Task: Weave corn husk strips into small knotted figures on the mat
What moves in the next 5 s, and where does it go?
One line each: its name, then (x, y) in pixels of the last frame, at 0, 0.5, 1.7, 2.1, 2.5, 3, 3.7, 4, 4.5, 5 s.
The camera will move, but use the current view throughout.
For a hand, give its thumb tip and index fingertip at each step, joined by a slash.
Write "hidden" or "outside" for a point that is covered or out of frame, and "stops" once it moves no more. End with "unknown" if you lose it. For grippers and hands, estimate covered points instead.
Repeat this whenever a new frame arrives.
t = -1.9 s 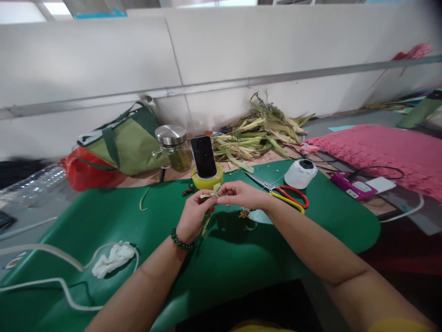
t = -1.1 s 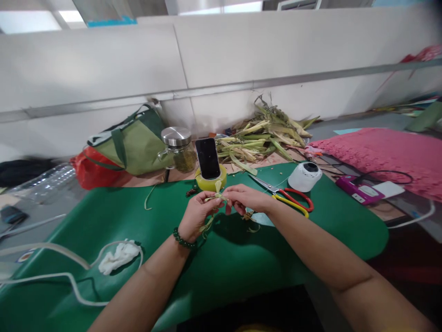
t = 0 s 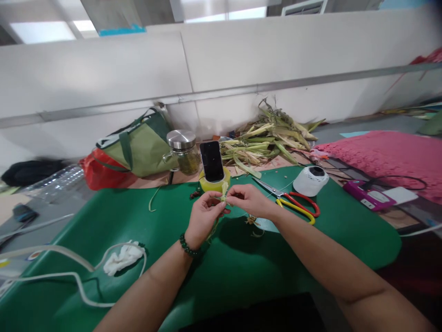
knotted green corn husk figure: (223, 199) (223, 201) (225, 204) (225, 203) (224, 202) (224, 202) (225, 204) (226, 213) (227, 217) (220, 199)
left hand: (232, 202)/(223, 197) (231, 203)/(221, 201) (234, 207)/(226, 205) (234, 205)/(225, 204) (229, 204)/(222, 198) (231, 207)/(224, 197) (233, 207)/(229, 202) (233, 204)/(231, 204) (233, 209)/(228, 209) (227, 201)/(222, 197)

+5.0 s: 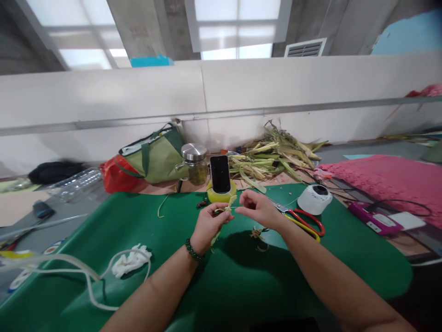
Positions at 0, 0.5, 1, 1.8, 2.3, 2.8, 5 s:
knotted green corn husk figure: (228, 209) (224, 216) (228, 217) (221, 216) (225, 218) (239, 236) (236, 226)
scissors with red and yellow handles: (289, 214) (289, 214) (289, 214) (285, 214) (337, 252) (391, 279) hidden
left hand: (235, 212)/(229, 208) (239, 219)/(235, 211) (234, 211)/(228, 212) (229, 207)/(221, 206) (227, 206)/(220, 205) (248, 222)/(243, 229) (237, 215)/(233, 218)
right hand: (233, 211)/(239, 208) (231, 212)/(231, 216) (233, 207)/(237, 214) (307, 227)/(296, 216) (357, 271)/(332, 244) (345, 274)/(348, 259) unknown

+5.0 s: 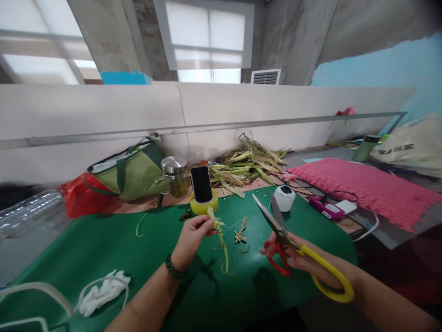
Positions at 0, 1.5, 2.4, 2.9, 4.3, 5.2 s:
knotted green corn husk figure: (219, 231) (227, 243) (232, 246) (231, 245) (211, 231) (215, 226)
scissors with red and yellow handles: hidden (264, 245) (269, 245) (267, 244) (273, 225) (273, 225)
left hand: (219, 219)/(216, 224) (226, 227)/(226, 233) (229, 233)/(229, 236) (228, 232)/(227, 235) (219, 218)/(217, 218) (220, 224)/(216, 223)

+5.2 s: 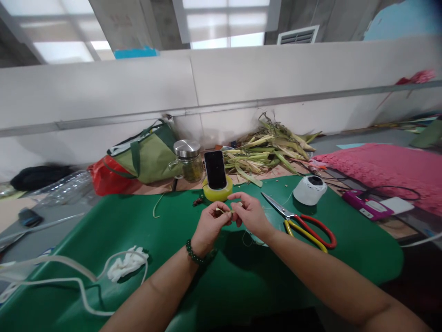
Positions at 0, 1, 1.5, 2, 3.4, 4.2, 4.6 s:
scissors with red and yellow handles: (296, 219) (296, 219) (296, 219) (296, 219) (327, 238) (278, 238) (276, 236)
right hand: (231, 205)/(228, 200) (228, 205)/(228, 202) (228, 207)/(227, 202) (254, 204)/(248, 202) (312, 238)/(296, 221) (263, 259)/(272, 235) (262, 254)/(274, 236)

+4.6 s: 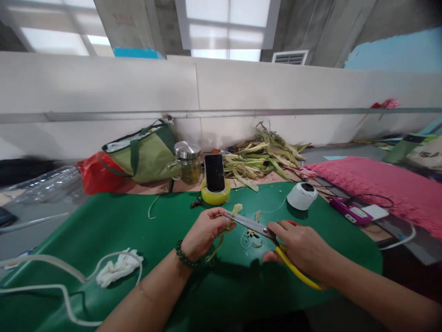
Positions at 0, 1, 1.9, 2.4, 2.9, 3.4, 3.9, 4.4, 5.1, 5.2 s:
scissors with red and yellow handles: (275, 238) (281, 209) (287, 212) stops
left hand: (237, 220)/(229, 218) (232, 212)/(226, 209) (235, 213)/(227, 211) (227, 201)/(227, 210) (224, 196)/(224, 212) (231, 208)/(226, 216) (235, 216)/(227, 210) (234, 211)/(228, 207) (234, 206)/(228, 211) (233, 206)/(228, 210)
right hand: (262, 256)/(271, 238) (290, 213)/(280, 206) (227, 209)/(230, 210) (231, 204)/(235, 207) (230, 205)/(233, 208) (229, 206)/(232, 210) (227, 207)/(230, 211) (232, 200)/(231, 207) (227, 207)/(230, 210) (228, 206)/(231, 210)

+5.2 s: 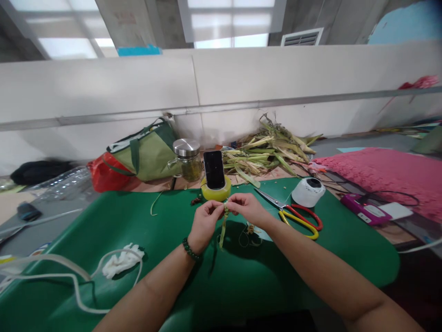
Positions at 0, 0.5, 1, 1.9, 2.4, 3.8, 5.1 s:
knotted green corn husk figure: (225, 217) (227, 213) (224, 215) (233, 224) (230, 220) (224, 210) (225, 212)
left hand: (230, 205)/(225, 208) (234, 214)/(230, 216) (230, 216)/(227, 217) (240, 222)/(235, 217) (237, 218)/(230, 211) (228, 211)/(227, 209) (231, 207)/(225, 207)
right hand: (224, 204)/(228, 208) (226, 204)/(231, 208) (224, 211)/(229, 215) (229, 212)/(232, 214) (228, 208)/(232, 210) (225, 207)/(229, 201) (235, 209)/(231, 204)

